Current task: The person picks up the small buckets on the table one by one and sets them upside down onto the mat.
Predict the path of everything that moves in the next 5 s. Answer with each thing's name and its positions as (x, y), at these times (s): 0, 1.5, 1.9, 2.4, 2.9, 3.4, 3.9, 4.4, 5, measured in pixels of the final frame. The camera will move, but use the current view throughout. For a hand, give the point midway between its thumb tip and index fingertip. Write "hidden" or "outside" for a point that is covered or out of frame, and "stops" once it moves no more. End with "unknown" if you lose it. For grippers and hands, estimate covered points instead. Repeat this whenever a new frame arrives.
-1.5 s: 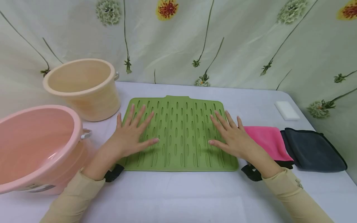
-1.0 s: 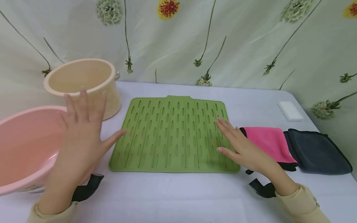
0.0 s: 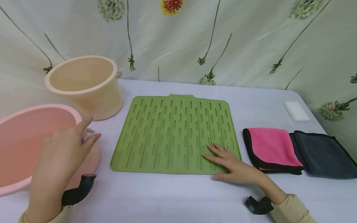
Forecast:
pink plastic bucket: (40, 150) (112, 119) (156, 124) (167, 131) (168, 145) (172, 149) (190, 150) (190, 146) (208, 114)
left hand: (91, 128) (88, 126) (130, 113) (138, 113) (135, 116) (134, 113) (179, 147) (179, 127) (192, 81)
right hand: (200, 166) (201, 164) (201, 163) (206, 138) (194, 143) (197, 145) (194, 135) (189, 122) (220, 124)

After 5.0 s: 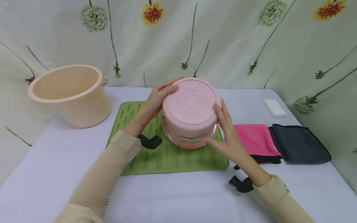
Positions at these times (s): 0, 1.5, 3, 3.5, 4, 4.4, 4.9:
beige plastic bucket: (72, 96) (72, 96) (72, 96) (73, 93) (67, 90) (67, 93) (83, 88)
left hand: (173, 83) (164, 72) (100, 72) (103, 78) (89, 74) (66, 69) (56, 66)
right hand: (201, 121) (200, 110) unknown

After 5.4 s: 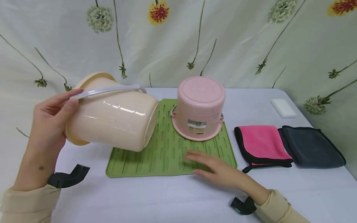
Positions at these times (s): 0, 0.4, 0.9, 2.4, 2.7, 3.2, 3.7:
beige plastic bucket: (113, 115) (133, 134) (147, 151) (135, 142) (127, 123) (133, 111) hidden
left hand: (73, 95) (90, 112) (102, 121) (114, 114) (107, 88) (117, 79) unknown
right hand: (181, 164) (181, 142) (176, 149) (161, 158) (144, 132) (144, 111) unknown

